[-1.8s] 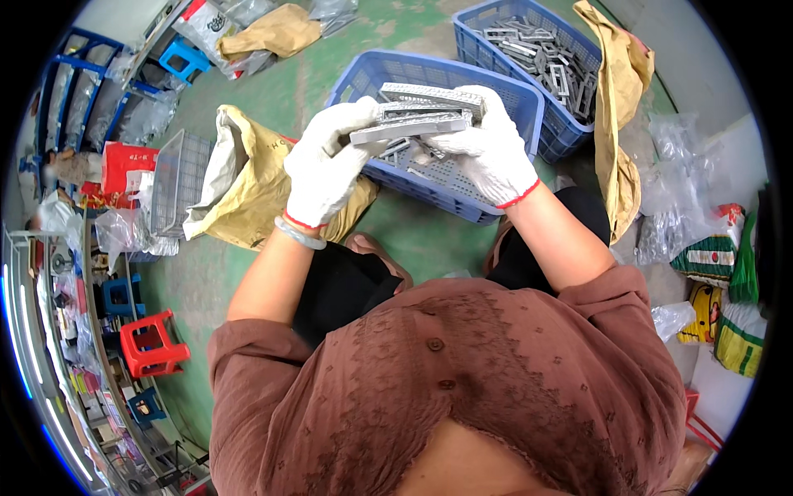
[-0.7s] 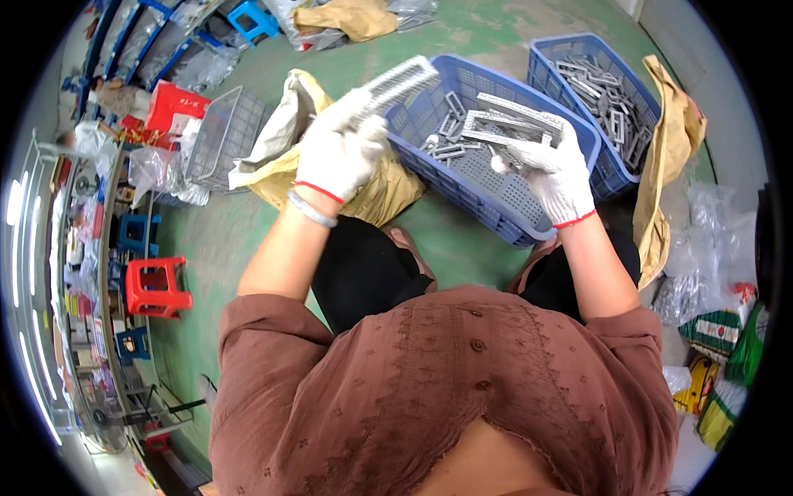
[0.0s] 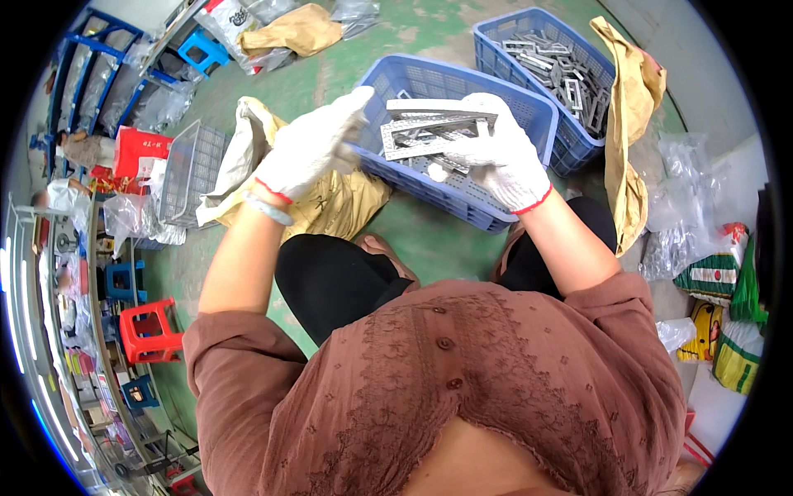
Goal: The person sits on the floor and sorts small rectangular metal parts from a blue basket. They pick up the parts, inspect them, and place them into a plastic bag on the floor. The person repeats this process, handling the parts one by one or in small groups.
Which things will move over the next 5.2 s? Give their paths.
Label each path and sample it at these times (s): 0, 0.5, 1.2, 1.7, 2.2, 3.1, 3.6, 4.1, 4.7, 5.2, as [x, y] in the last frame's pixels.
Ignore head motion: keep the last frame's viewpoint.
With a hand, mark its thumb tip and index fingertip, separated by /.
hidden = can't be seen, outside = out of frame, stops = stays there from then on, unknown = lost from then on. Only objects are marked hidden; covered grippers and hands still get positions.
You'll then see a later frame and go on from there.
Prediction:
rectangular metal frame: [440, 108] [454, 109] [441, 97] [396, 92] [420, 112] [441, 122] [429, 118] [450, 163] [503, 207] [507, 209]
rectangular metal frame: [431, 136] [440, 140] [442, 144] [452, 139] [453, 142] [450, 160] [448, 167] [540, 117] [536, 122] [527, 118]
rectangular metal frame: hidden hidden [446, 162] [469, 149] [470, 150] [471, 166] [473, 175] [545, 132] [549, 136] [540, 135]
left hand: [358, 102]/[364, 117] [401, 100]/[422, 96] [399, 94]/[403, 102] [354, 69]/[387, 86] [380, 85]/[403, 112] [392, 110]/[415, 101] [375, 92]/[401, 102] [417, 133]/[424, 159] [476, 188]/[496, 217] [473, 184]/[492, 234]
right hand: [462, 145]/[460, 101] [460, 142]/[458, 92] [462, 132]/[458, 91] [483, 117]/[463, 87] [489, 100]/[473, 106] [469, 103]/[455, 116] [471, 106]/[459, 128] [568, 77]/[553, 85] [569, 73]/[550, 83] [558, 76]/[540, 79]

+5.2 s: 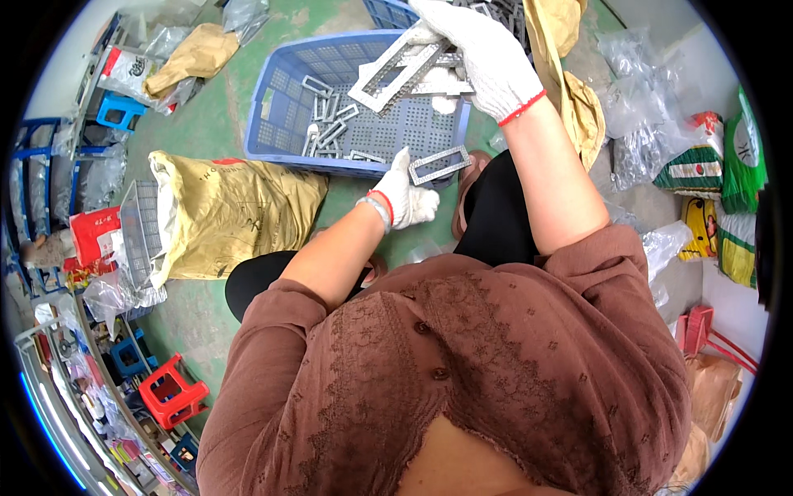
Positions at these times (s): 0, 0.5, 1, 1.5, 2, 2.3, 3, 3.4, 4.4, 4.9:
rectangular metal frame: [398, 68] [342, 114] [314, 118] [317, 118] [366, 122] [435, 161] stops
rectangular metal frame: [434, 78] [391, 127] [367, 137] [364, 140] [432, 56] [438, 50] [404, 68] [381, 99] [361, 105] [397, 132]
left hand: [399, 148]/[434, 194] [344, 132]/[362, 123] [300, 156]/[300, 137] [297, 150]/[294, 124] [357, 139]/[370, 152] [428, 162]/[439, 162] [413, 150]/[390, 179] [336, 111]/[327, 70] [318, 132]/[323, 108] [372, 143]/[371, 116]
right hand: [432, 3]/[413, 15] [359, 77]/[363, 33] [356, 113]/[345, 72] [363, 109]/[349, 84] [422, 28]/[427, 19] [440, 12]/[443, 7] [416, 20]/[406, 27] [396, 41]/[373, 64] [382, 37]/[352, 83] [416, 161]/[392, 123]

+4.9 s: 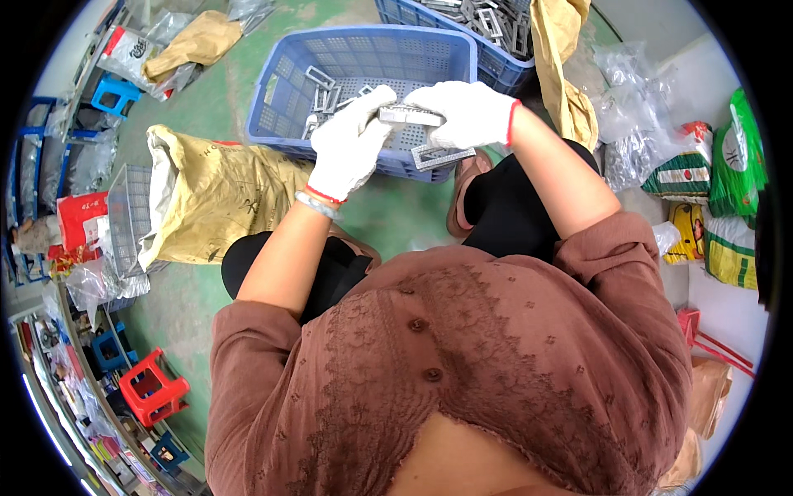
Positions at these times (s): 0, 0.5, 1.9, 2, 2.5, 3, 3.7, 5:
rectangular metal frame: [442, 156] [422, 164] [556, 196] [556, 195] hidden hidden hidden hidden
rectangular metal frame: [442, 153] [423, 160] [557, 195] [557, 193] hidden hidden hidden hidden
rectangular metal frame: [411, 115] [422, 151] [559, 192] [558, 190] hidden hidden hidden hidden
left hand: [387, 123]/[387, 98] [380, 154]/[366, 131] [357, 182]/[348, 167] [352, 186]/[343, 170] [341, 189]/[326, 166] [316, 169]/[303, 159] [304, 130]/[290, 129] [292, 141]/[284, 122]
right hand: [428, 144]/[406, 107] [434, 153]/[426, 145] [561, 200]/[563, 190] [560, 199]/[564, 189] [593, 162]/[598, 144] [377, 164]/[379, 135] [392, 107]/[401, 93] [365, 169]/[372, 161]

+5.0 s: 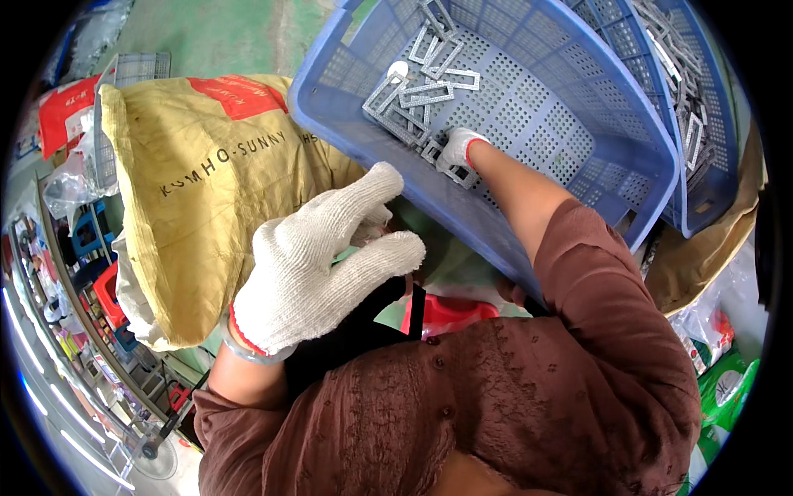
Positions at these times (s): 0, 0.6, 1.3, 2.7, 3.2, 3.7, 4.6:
rectangular metal frame: hidden hidden hidden [370, 396] [436, 453] [439, 437] [428, 432]
rectangular metal frame: hidden hidden hidden [551, 425] [531, 435] [536, 437] [526, 437]
rectangular metal frame: hidden hidden hidden [587, 427] [569, 435] [570, 437] [560, 437]
left hand: [399, 254]/[388, 179] [406, 254]/[394, 182] [402, 260]/[390, 188] [330, 408]/[329, 383] [365, 466]/[353, 456] [388, 459]/[381, 427] [370, 459]/[387, 410]
right hand: [441, 167]/[451, 152] [442, 164]/[449, 155] [438, 166]/[450, 153] [580, 448]/[562, 405] [582, 451]/[566, 424] [579, 456]/[567, 422] [555, 451]/[558, 428]

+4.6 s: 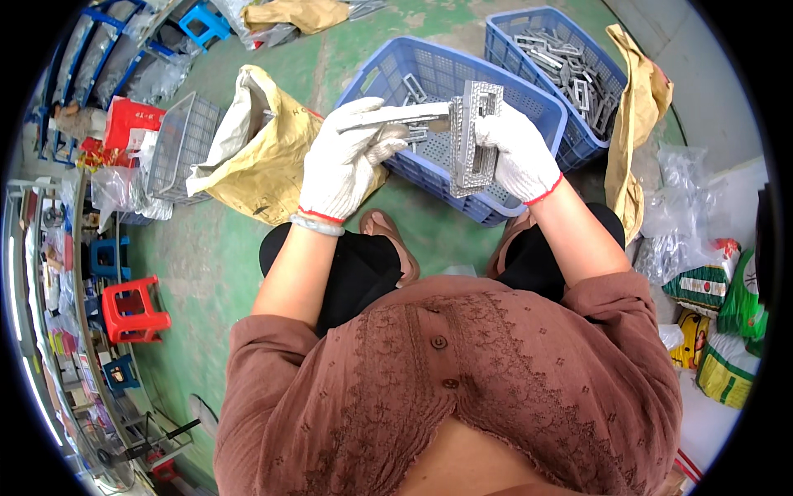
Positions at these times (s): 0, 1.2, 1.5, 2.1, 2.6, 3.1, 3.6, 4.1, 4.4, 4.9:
rectangular metal frame: [394, 117] [402, 114] [416, 104] [669, 174] [620, 305] [611, 286] hidden hidden hidden hidden
rectangular metal frame: [463, 146] [460, 166] [472, 163] [681, 236] [614, 319] [603, 295] [655, 177] [401, 93] [395, 100] [416, 99]
rectangular metal frame: [482, 134] [455, 150] [464, 145] [686, 235] [617, 320] [606, 296] [675, 186] [431, 92] [419, 102] [437, 106]
left hand: [366, 122]/[375, 102] [363, 113]/[372, 86] [381, 108]/[395, 91] [478, 134]/[481, 111] [475, 168]/[469, 150] [460, 175]/[454, 160] [549, 209]/[546, 169] [427, 139]/[414, 115] [396, 141]/[381, 110] [401, 132]/[388, 97]
right hand: [475, 126]/[455, 103] [465, 172]/[443, 139] [473, 166]/[455, 128] [692, 227]/[696, 199] [620, 303]/[622, 297] [614, 281]/[614, 275] [682, 188]/[671, 149] [441, 95]/[422, 65] [444, 97]/[419, 66] [461, 106]/[437, 80]

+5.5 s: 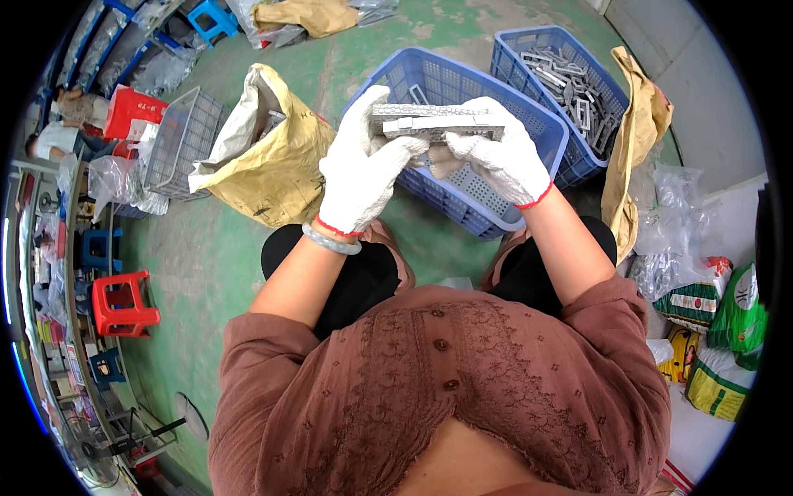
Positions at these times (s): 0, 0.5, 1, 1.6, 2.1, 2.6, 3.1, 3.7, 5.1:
rectangular metal frame: [429, 112] [430, 114] [430, 131] [427, 128] [424, 130] [418, 129] [421, 129] [430, 128] [499, 130]
rectangular metal frame: [442, 125] [433, 127] [411, 167] [408, 168] [409, 164] [402, 164] [406, 165] [420, 170] [469, 202]
left hand: [413, 143]/[386, 91] [405, 131]/[386, 93] [391, 138]/[395, 103] [386, 141]/[383, 106] [378, 142]/[376, 110] [371, 141]/[369, 109] [373, 142]/[370, 107] [381, 147]/[381, 109] [454, 163]/[452, 118]
right hand: [459, 138]/[452, 118] [448, 150]/[444, 120] [476, 114]/[451, 122] [461, 155]/[468, 65] [459, 143]/[456, 80] [457, 145]/[437, 119] [462, 144]/[438, 119] [458, 143]/[437, 119] [532, 129]/[514, 92]

